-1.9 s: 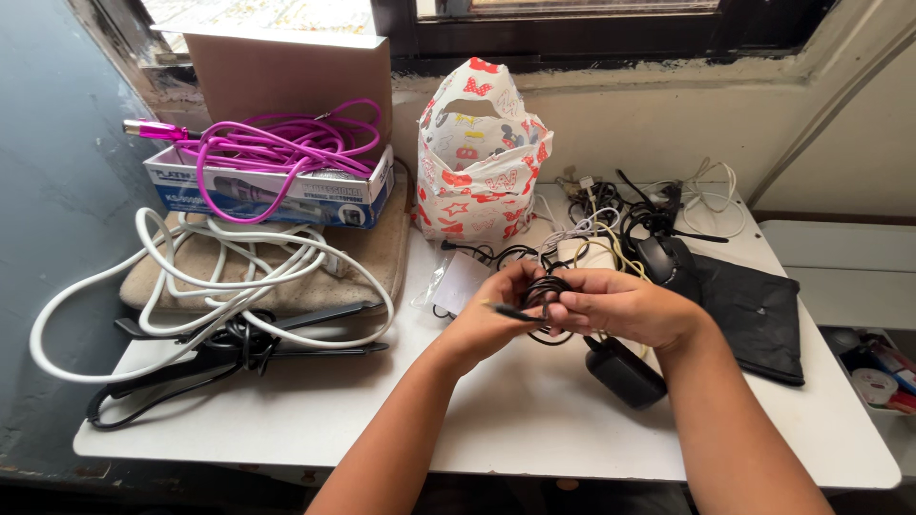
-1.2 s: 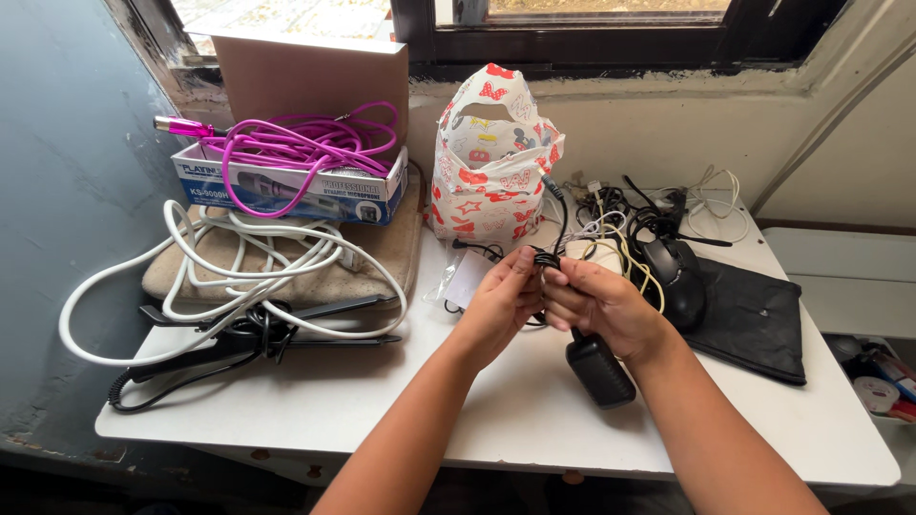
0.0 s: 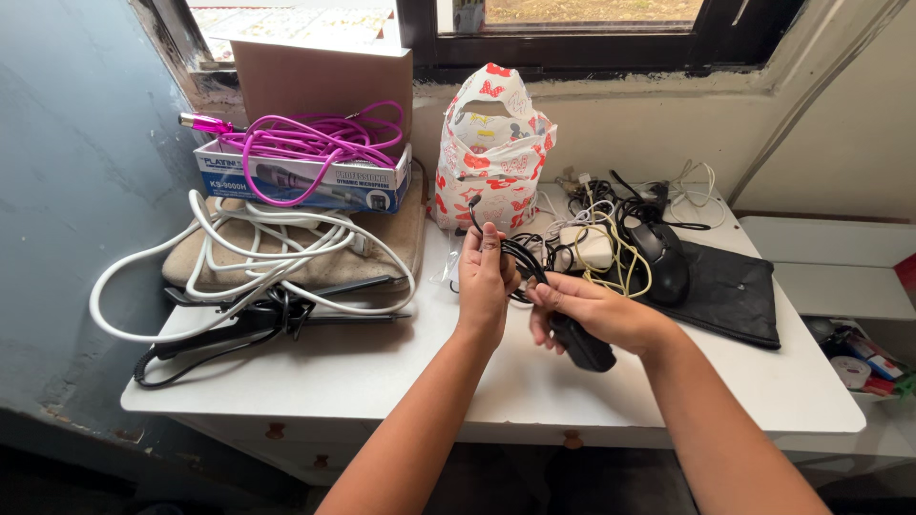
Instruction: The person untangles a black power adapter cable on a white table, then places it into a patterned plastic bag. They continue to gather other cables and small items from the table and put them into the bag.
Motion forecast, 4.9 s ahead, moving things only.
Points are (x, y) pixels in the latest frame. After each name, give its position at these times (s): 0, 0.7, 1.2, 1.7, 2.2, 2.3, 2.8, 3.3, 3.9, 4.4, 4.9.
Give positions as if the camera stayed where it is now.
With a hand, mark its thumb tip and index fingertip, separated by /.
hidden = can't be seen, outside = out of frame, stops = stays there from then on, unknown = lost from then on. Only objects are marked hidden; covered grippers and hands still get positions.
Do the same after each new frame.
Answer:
black power adapter with cable: (575, 336) (647, 356) (653, 355) (664, 359) (651, 356) (649, 355) (649, 333) (631, 340) (627, 340) (623, 340) (615, 347)
left hand: (489, 228)/(501, 239) (554, 288)/(558, 273) (573, 254)/(572, 255) (567, 246)/(573, 278) (564, 245)/(573, 266) (567, 245)/(559, 243) (581, 292)/(595, 228) (569, 298)/(572, 275) (563, 303)/(566, 251) (557, 266)/(573, 269) (528, 254)/(558, 273)
right hand: (542, 286)/(534, 309) (584, 297)/(575, 321) (586, 301)/(575, 309) (595, 304)/(608, 330) (586, 304)/(604, 330) (586, 304)/(607, 326) (614, 266)/(610, 296) (598, 272)/(576, 304) (594, 270)/(583, 304) (590, 269)/(582, 300) (583, 281)/(581, 311)

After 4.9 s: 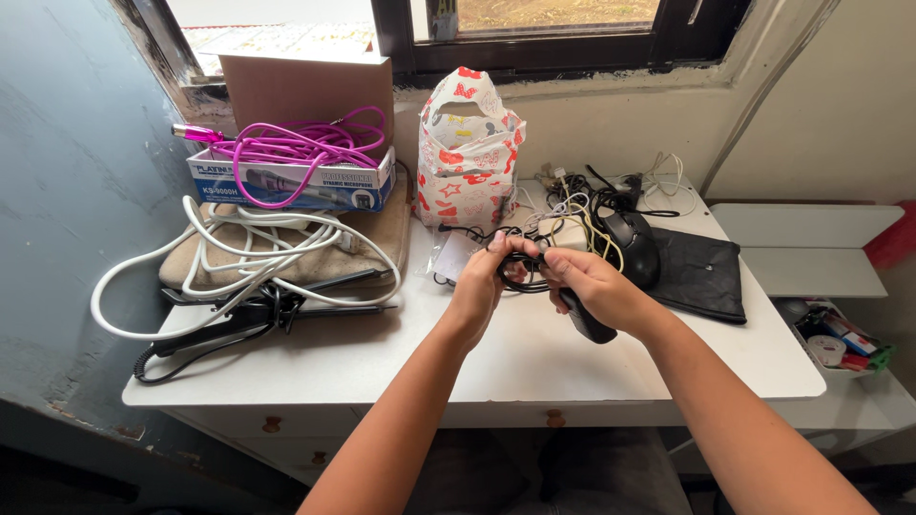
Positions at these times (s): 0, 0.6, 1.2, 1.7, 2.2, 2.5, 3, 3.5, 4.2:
black power adapter with cable: (584, 315) (594, 309) (575, 304) (569, 305) (578, 305) (578, 314) (578, 326) (568, 326) (564, 326)
left hand: (502, 234)/(531, 250) (514, 237)/(522, 235) (522, 260)/(521, 253) (520, 252)/(528, 258) (506, 249)/(528, 259) (518, 275)/(529, 269) (509, 272)/(504, 261) (507, 265)/(535, 271) (523, 276)/(531, 281)
right hand: (552, 255)/(552, 283) (576, 244)/(583, 280) (564, 232)/(564, 268) (553, 238)/(550, 267) (588, 234)/(579, 267) (581, 247)/(574, 276) (580, 259)/(568, 286) (568, 260)/(548, 279) (554, 269)/(538, 275)

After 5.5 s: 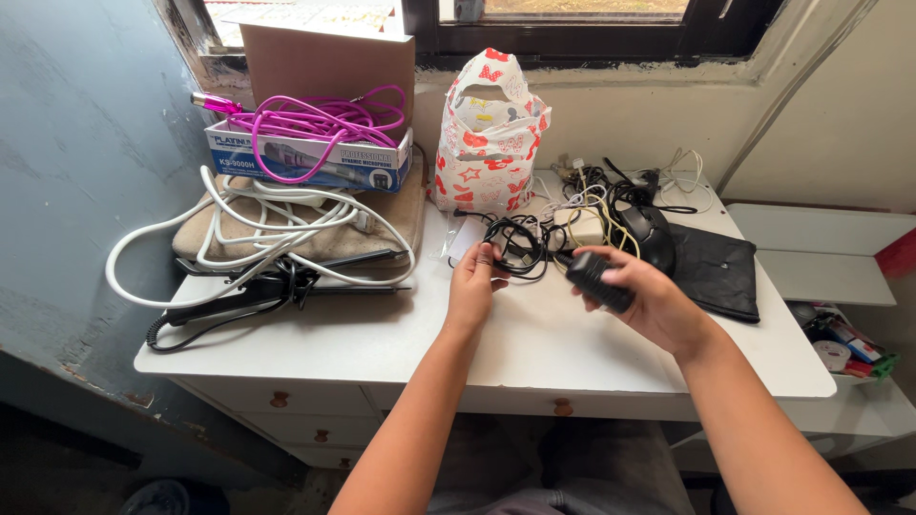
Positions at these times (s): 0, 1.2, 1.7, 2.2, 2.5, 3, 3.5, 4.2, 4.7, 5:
black power adapter with cable: (590, 278) (557, 270) (549, 270) (576, 261) (652, 241) (544, 284) (466, 292) (485, 299) stops
white plastic bag with red cartoon pattern: (490, 140) (490, 140) (490, 140) (490, 140) (490, 140) (490, 140) (490, 140) (490, 140) (499, 134) (501, 174)
left hand: (488, 244)/(502, 259) (529, 261)/(532, 253) (525, 266)/(521, 256) (562, 258)/(554, 251) (620, 247)/(614, 236) (458, 219)/(466, 210) (415, 234)/(441, 211) (429, 222)/(432, 190) (459, 142)/(475, 183) (493, 188)/(483, 181)
right hand: (609, 274)/(576, 255) (576, 276)/(549, 253) (561, 280)/(550, 253) (599, 268)/(585, 241) (677, 248)/(669, 217) (562, 305)/(547, 253) (467, 319)/(439, 286) (506, 238)/(510, 218) (533, 143)/(520, 167) (513, 183)/(512, 177)

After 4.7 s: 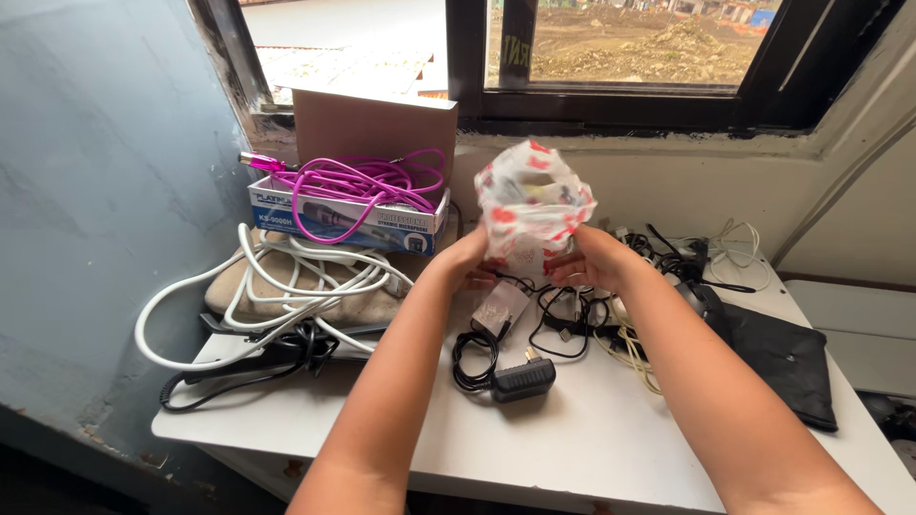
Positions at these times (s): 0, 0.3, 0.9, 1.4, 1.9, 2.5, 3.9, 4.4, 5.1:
white plastic bag with red cartoon pattern: (532, 207) (533, 247) (559, 198) (576, 236) (554, 287) (576, 284) (568, 263) (645, 254) (626, 296)
left hand: (491, 214)/(505, 253) (524, 262)/(514, 252) (503, 206)/(512, 193) (533, 302)/(536, 237) (519, 299)/(504, 276) (568, 280)/(531, 246) (469, 217)/(524, 230) (591, 259)/(607, 246) (574, 318)/(570, 294)
right hand: (569, 219)/(553, 241) (545, 257)/(545, 250) (600, 206)/(597, 200) (623, 227)/(604, 221) (596, 270)/(589, 251) (616, 236)/(619, 234) (629, 338)/(645, 312) (727, 285)/(692, 267) (643, 352)/(643, 335)

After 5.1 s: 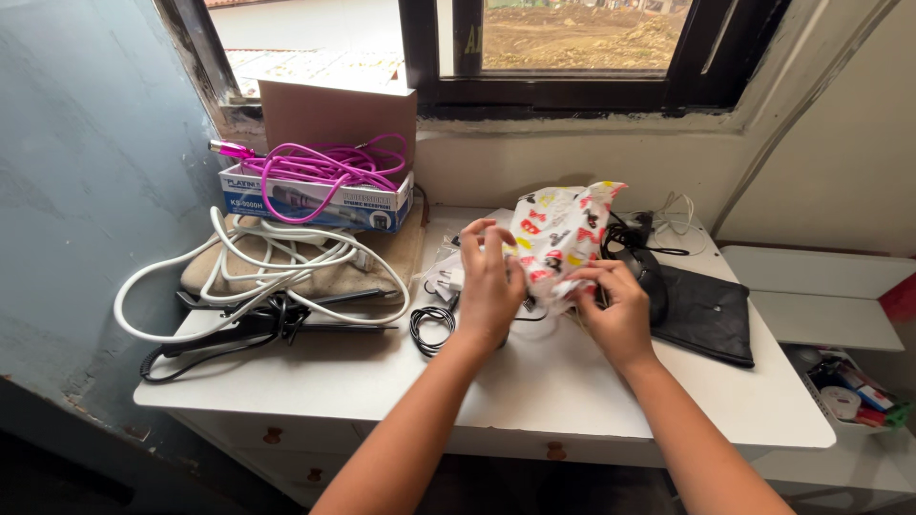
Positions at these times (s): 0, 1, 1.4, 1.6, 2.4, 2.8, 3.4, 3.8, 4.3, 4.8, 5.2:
white plastic bag with red cartoon pattern: (558, 240) (605, 245) (598, 242) (584, 265) (577, 272) (563, 274) (565, 284) (559, 289) (552, 288) (544, 295) (554, 288)
left hand: (514, 261)/(509, 239) (535, 261)/(530, 229) (560, 253)/(536, 216) (523, 270)/(526, 228) (550, 262)/(562, 271) (499, 222)/(526, 231) (544, 297)/(537, 271) (515, 261)/(514, 253) (521, 283)/(527, 259) (513, 262)/(498, 252) (516, 255)/(514, 242)
right hand: (576, 289)/(575, 274) (614, 289)/(670, 239) (621, 274)/(616, 264) (640, 271)/(614, 274) (649, 251)/(637, 241) (615, 282)/(576, 269) (636, 249)/(599, 258) (605, 266)/(565, 270) (587, 280)/(576, 263) (582, 292)/(552, 273) (596, 294)/(584, 288)

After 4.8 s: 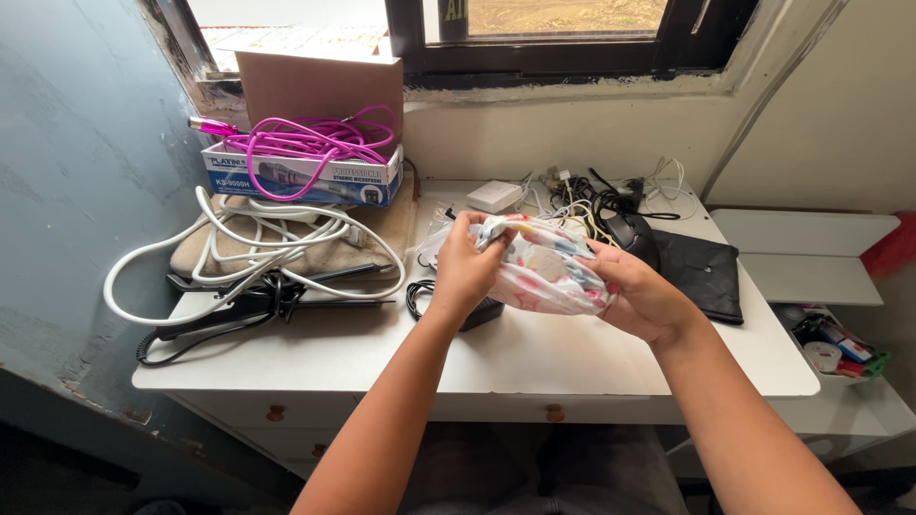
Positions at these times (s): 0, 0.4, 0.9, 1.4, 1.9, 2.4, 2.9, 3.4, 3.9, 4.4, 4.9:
white plastic bag with red cartoon pattern: (544, 266) (553, 259) (561, 246) (573, 259) (568, 251) (560, 247) (430, 177) (433, 216) (538, 265) (595, 327) (570, 331)
small white charger block: (484, 225) (484, 225) (484, 225) (484, 225) (484, 225) (484, 225) (484, 225) (538, 188) (593, 150) (595, 299) (565, 313)
left hand: (511, 233)/(495, 224) (513, 227)/(510, 213) (527, 265)/(549, 264) (536, 292)/(538, 273) (533, 262)/(521, 254) (519, 268)/(519, 254) (405, 219)/(381, 202) (400, 246)/(403, 229) (491, 274)/(513, 251) (557, 301)/(570, 292) (558, 365)/(557, 277)
right hand: (583, 261)/(551, 244) (597, 263)/(584, 258) (589, 260)/(590, 234) (588, 269)/(599, 253) (601, 253)/(613, 248) (571, 282)/(606, 256) (526, 199)/(524, 190) (491, 238)/(502, 236) (613, 162)/(620, 150) (602, 311)/(604, 290) (573, 330)/(572, 299)

